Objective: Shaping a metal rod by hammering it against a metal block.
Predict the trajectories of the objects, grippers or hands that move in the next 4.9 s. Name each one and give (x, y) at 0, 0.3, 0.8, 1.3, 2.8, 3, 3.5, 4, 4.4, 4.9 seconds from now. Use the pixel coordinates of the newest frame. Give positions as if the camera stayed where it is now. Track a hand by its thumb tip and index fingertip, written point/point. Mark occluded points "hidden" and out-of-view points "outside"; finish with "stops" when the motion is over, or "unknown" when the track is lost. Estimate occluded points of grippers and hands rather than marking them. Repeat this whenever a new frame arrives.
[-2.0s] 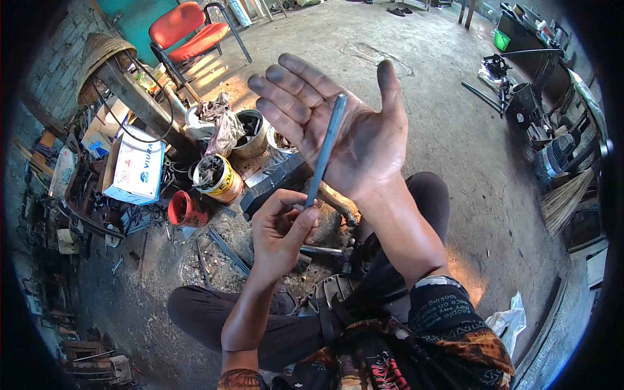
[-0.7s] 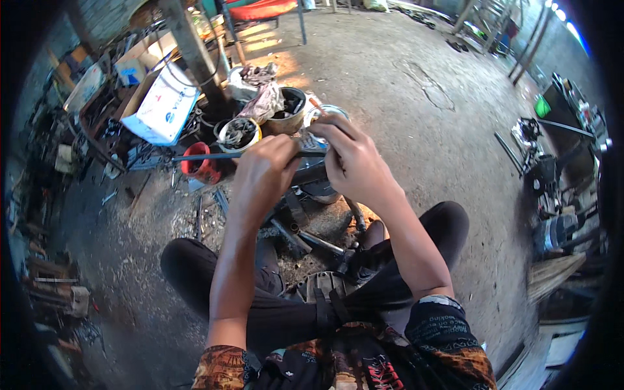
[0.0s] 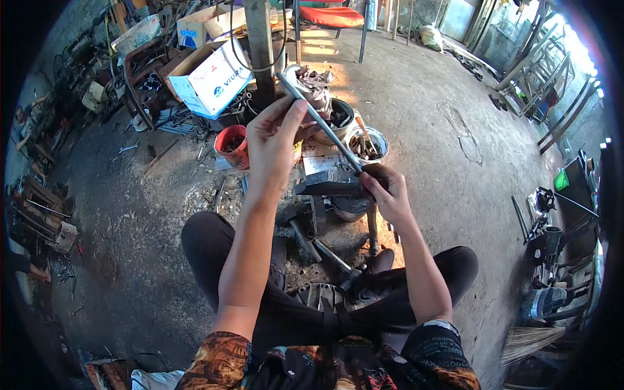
steel rod: (346, 153) (358, 166) (362, 178) (361, 179) (282, 168) (259, 172) (242, 184) (260, 204) (259, 212) (256, 210)
left hand: (301, 101)/(311, 96) (342, 125)/(348, 117) (244, 110)/(339, 81) (243, 107)/(347, 82) (210, 131)/(226, 128) (242, 164)/(247, 167) (246, 187)/(245, 190) (236, 214)/(233, 213) (242, 218)/(238, 218) (245, 213)/(238, 207)
right hand: (360, 177)/(360, 172) (354, 181)/(359, 163) (361, 187)/(354, 176) (364, 185)/(352, 178) (277, 155)/(279, 156) (253, 154)/(255, 154) (237, 177)/(242, 176) (257, 208)/(264, 206) (260, 209)/(263, 208) (256, 203)/(260, 197)

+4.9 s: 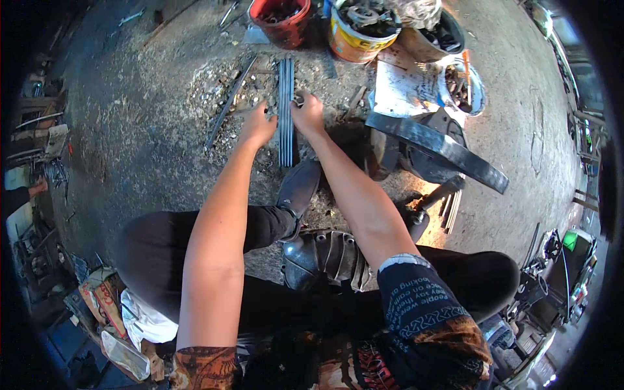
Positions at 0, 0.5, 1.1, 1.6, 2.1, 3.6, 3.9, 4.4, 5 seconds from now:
steel rod: hidden hidden hidden (446, 183) (502, 198) (544, 212) (554, 216) (530, 146) (534, 205)
left hand: (275, 116)/(265, 103) (400, 83)/(419, 36) (497, 228)/(518, 212) (463, 221)/(480, 204) (500, 244)/(506, 230) (590, 159)/(584, 122) (546, 213)/(563, 204) (521, 160)/(522, 142) (508, 187)/(517, 169)
right hand: (294, 103)/(301, 95) (458, 122)/(476, 105) (469, 208)/(469, 202) (436, 201)/(437, 197) (503, 200)/(498, 195) (529, 217)/(526, 205) (549, 224)/(554, 210) (590, 239)/(595, 218) (588, 226)/(586, 209)

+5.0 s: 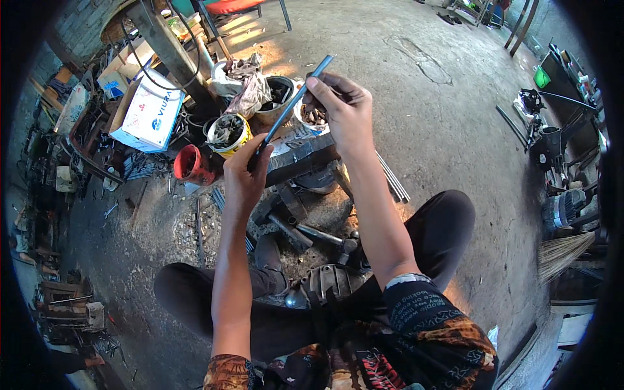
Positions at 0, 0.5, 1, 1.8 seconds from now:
steel rod: (268, 138) (261, 153) (269, 168) (270, 149)
ball-peen hammer with wooden handle: (343, 181) (343, 181) (344, 183) (385, 163)
left hand: (268, 148)/(265, 137) (268, 154)/(262, 152) (276, 164)/(268, 166) (277, 149)/(268, 150)
right hand: (310, 80)/(307, 79) (366, 118)/(364, 127) (349, 178)/(339, 184) (379, 115)/(376, 125)

